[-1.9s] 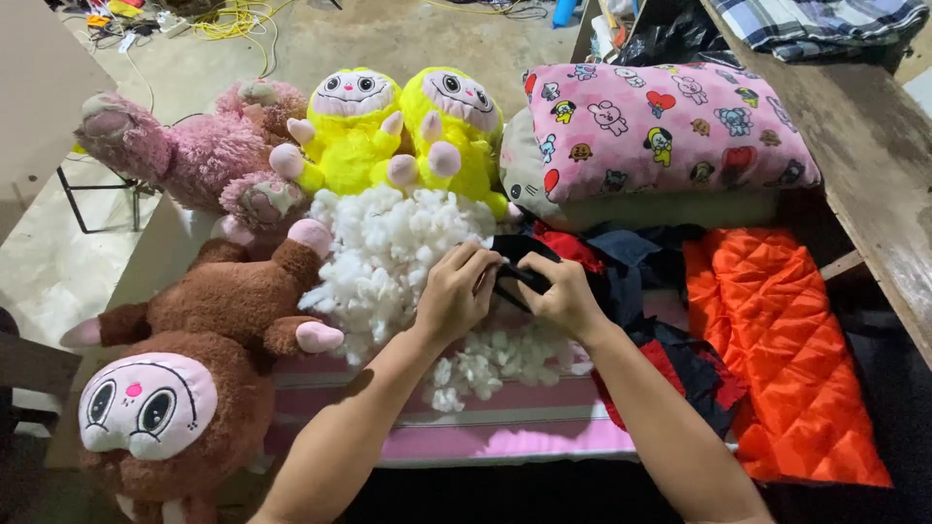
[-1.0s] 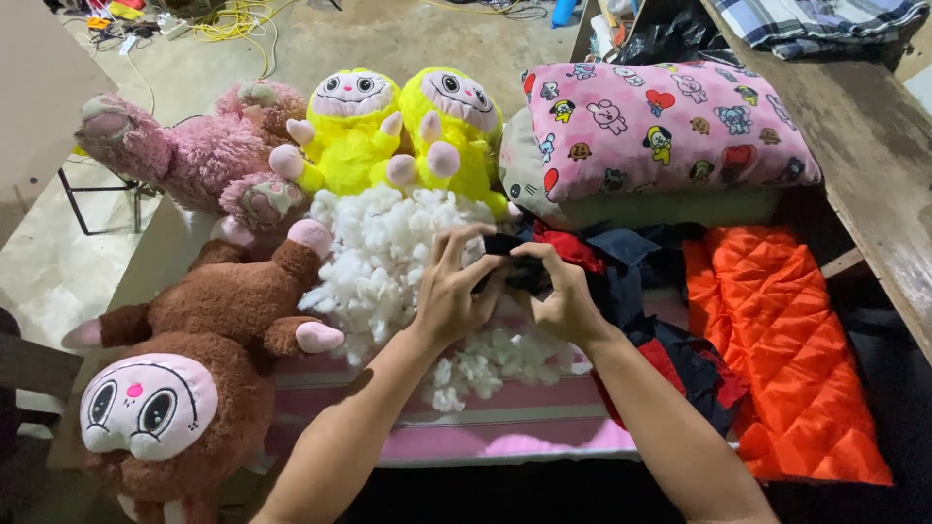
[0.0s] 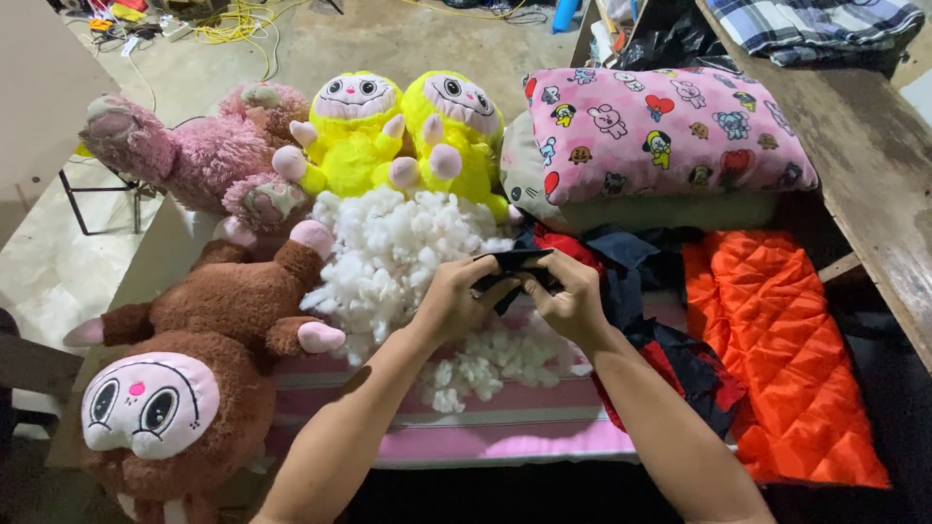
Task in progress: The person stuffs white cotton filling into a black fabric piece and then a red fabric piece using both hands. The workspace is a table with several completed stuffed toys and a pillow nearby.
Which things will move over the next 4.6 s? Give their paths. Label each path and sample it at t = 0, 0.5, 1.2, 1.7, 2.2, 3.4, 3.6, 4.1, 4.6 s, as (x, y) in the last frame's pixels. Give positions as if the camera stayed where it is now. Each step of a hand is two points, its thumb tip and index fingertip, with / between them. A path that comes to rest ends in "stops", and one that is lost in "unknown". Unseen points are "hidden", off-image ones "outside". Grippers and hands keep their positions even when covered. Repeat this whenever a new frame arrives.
black fabric piece: (515, 271) (517, 266) (519, 273) (551, 247) stops
left hand: (514, 275)/(502, 281) (504, 267)/(506, 270) (509, 268)/(506, 241) (521, 284)/(522, 283) (513, 299)/(512, 286) (502, 271)/(518, 237) (503, 277)/(505, 266) (513, 288)/(506, 293) (520, 307)/(532, 305)
right hand: (522, 277)/(531, 272) (516, 272)/(528, 281) (523, 284)/(527, 286) (570, 238)/(565, 258) (562, 241)/(559, 257) stops

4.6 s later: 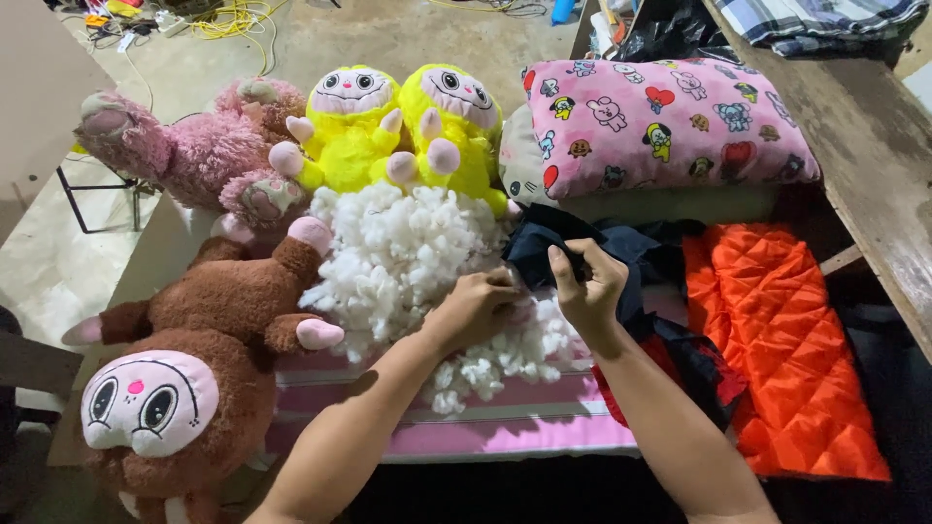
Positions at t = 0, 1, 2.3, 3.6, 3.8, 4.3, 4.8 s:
black fabric piece: (542, 247) (542, 247) (541, 247) (531, 250) (521, 256) (507, 270) (510, 263)
left hand: (519, 305)/(530, 303) (518, 328)/(518, 326) (524, 321)/(527, 317) (484, 250)/(491, 246) (483, 249)/(493, 246) (479, 252)/(491, 236) (491, 251)/(499, 249)
right hand: (557, 243)/(555, 259) (556, 243)/(555, 257) (554, 242)/(555, 257) (535, 249)/(542, 258) (513, 267)/(523, 267) (506, 286)/(510, 280) (504, 273)/(509, 253)

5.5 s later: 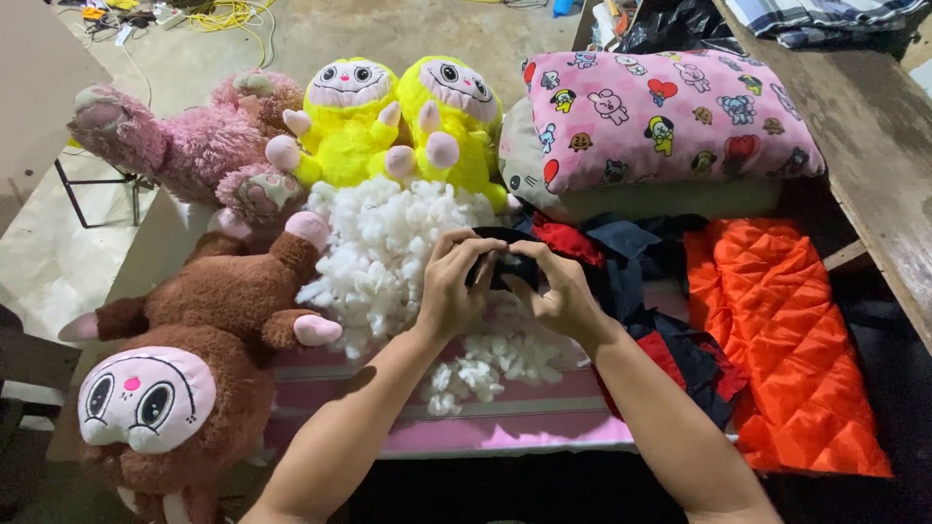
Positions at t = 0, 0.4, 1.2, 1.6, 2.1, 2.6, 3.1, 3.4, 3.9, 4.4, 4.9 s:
black fabric piece: (511, 261) (514, 241) (509, 256) (508, 258) (508, 258) (546, 238) (549, 236) (548, 237) (548, 238) (543, 239) (526, 250)
small white cotton tuft: hidden hidden hidden hidden hidden hidden hidden hidden (522, 277) (493, 256) (511, 266)
left hand: (489, 246)/(503, 242) (512, 259)/(510, 232) (495, 259)/(500, 241) (496, 256)/(498, 244) (496, 258)/(500, 240) (500, 267)/(510, 237) (511, 305)/(524, 267) (516, 293)/(524, 296) (513, 287)/(523, 274) (484, 252)/(502, 239) (508, 267)/(510, 264)
right hand: (506, 275)/(504, 244) (527, 260)/(516, 256) (506, 292)/(510, 261) (524, 297)/(513, 271) (516, 294)/(502, 263) (545, 239)/(544, 226) (556, 240)/(566, 233) (555, 240)/(564, 235) (555, 241)/(563, 237) (539, 243)/(550, 237) (503, 273)/(522, 254)

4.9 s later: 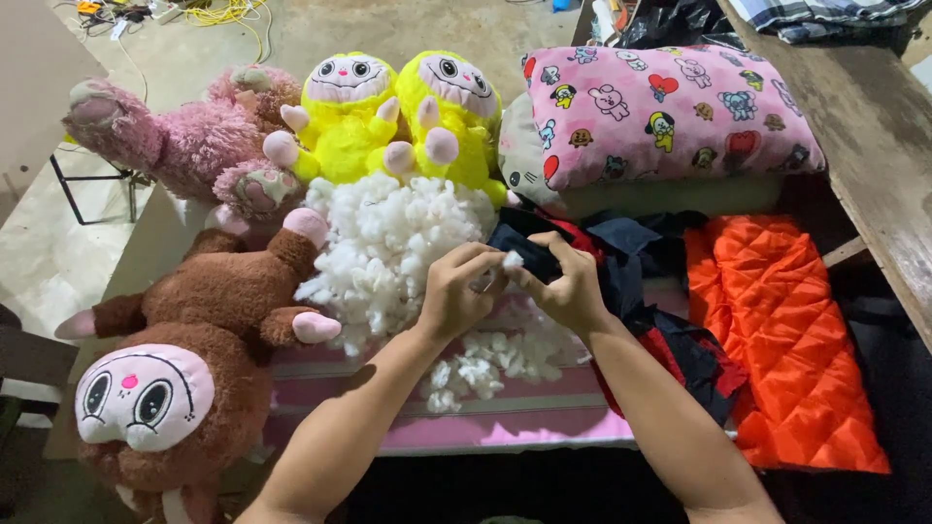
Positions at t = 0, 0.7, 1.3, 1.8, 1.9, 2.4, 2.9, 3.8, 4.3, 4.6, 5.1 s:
black fabric piece: (527, 246) (527, 251) (518, 253) (508, 264) (508, 265) (506, 262) (504, 260) (506, 261) (503, 261) (508, 259) (508, 256)
small white cotton tuft: (511, 262) (506, 260) (478, 245) (491, 254) hidden hidden hidden hidden hidden hidden hidden
left hand: (508, 263)/(510, 259) (500, 260)/(515, 255) (478, 242)/(481, 236) (489, 244)/(497, 252) (486, 243)/(492, 254) (495, 253)/(500, 245) (488, 249)/(494, 239) (472, 247)/(499, 235) (473, 245)/(500, 235) (497, 259)/(500, 249) (499, 250)/(494, 252)
right hand: (503, 269)/(522, 250) (517, 265)/(523, 251) (506, 267)/(517, 255) (507, 290)/(509, 262) (517, 286)/(515, 254) (517, 290)/(504, 241) (524, 291)/(508, 249) (503, 285)/(507, 280) (486, 293)/(498, 283) (524, 281)/(515, 267) (518, 272)/(509, 262)

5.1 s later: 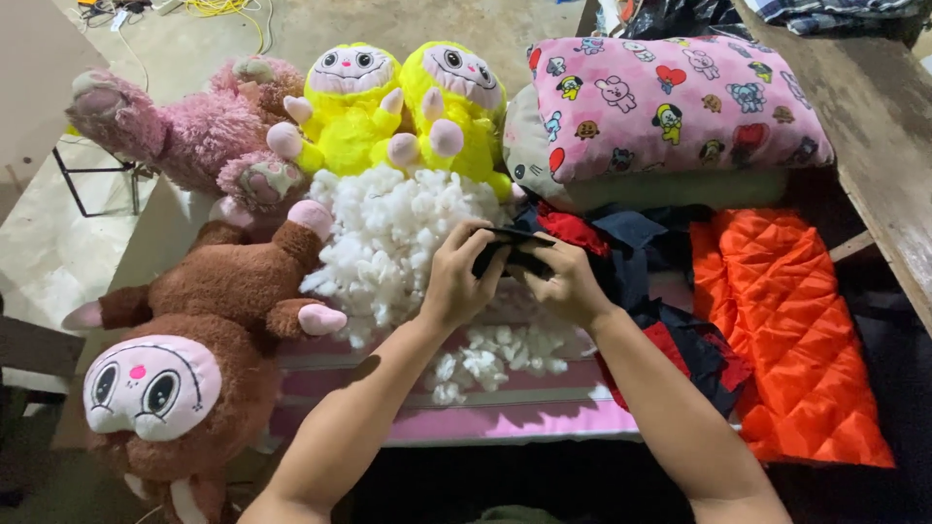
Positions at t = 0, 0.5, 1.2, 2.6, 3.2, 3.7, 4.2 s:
black fabric piece: (514, 250) (540, 225) (711, 315) (797, 344) (661, 318) (647, 321) (670, 321)
left hand: (505, 245)/(501, 246) (504, 242)/(499, 215) (512, 250)/(517, 246) (509, 371)/(506, 367) (465, 382)/(468, 353) (551, 428)/(553, 413) (595, 369)/(598, 358)
right hand: (523, 267)/(514, 256) (537, 238)/(552, 226) (717, 326)/(717, 323) (800, 362)/(790, 354) (659, 322)/(650, 324) (643, 323)/(637, 329) (680, 324)/(663, 332)

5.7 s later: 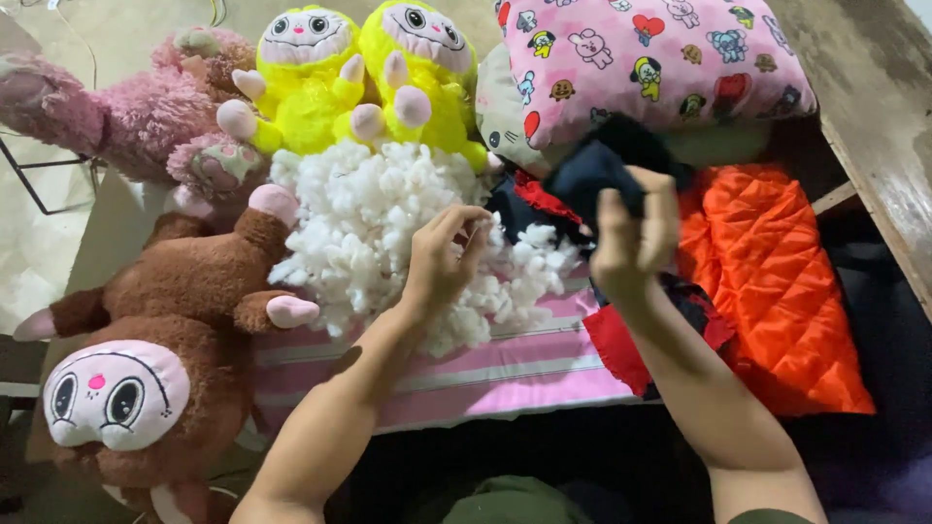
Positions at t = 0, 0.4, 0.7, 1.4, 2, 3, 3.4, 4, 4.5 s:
black fabric piece: (609, 172) (525, 210) (520, 221) (511, 240) (505, 238) stops
small white cotton tuft: (492, 223) (474, 222) (491, 237) (494, 227) (494, 231) (501, 244) (515, 242) hidden hidden
left hand: (483, 224)/(493, 216) (462, 220)/(471, 214) (477, 232)/(495, 234) (478, 224)/(494, 233) (466, 238)/(492, 211) (487, 224)/(485, 227) (503, 237)/(490, 213) (495, 244)/(503, 224) (492, 238)/(492, 225)
right hand: (609, 186)/(607, 175) (525, 221)/(535, 206) (508, 240)/(518, 222) (491, 265)/(495, 234) (500, 260)/(501, 223) (513, 254)/(493, 244) (515, 245)/(511, 238) (524, 229)/(522, 223) (499, 248)/(508, 236)

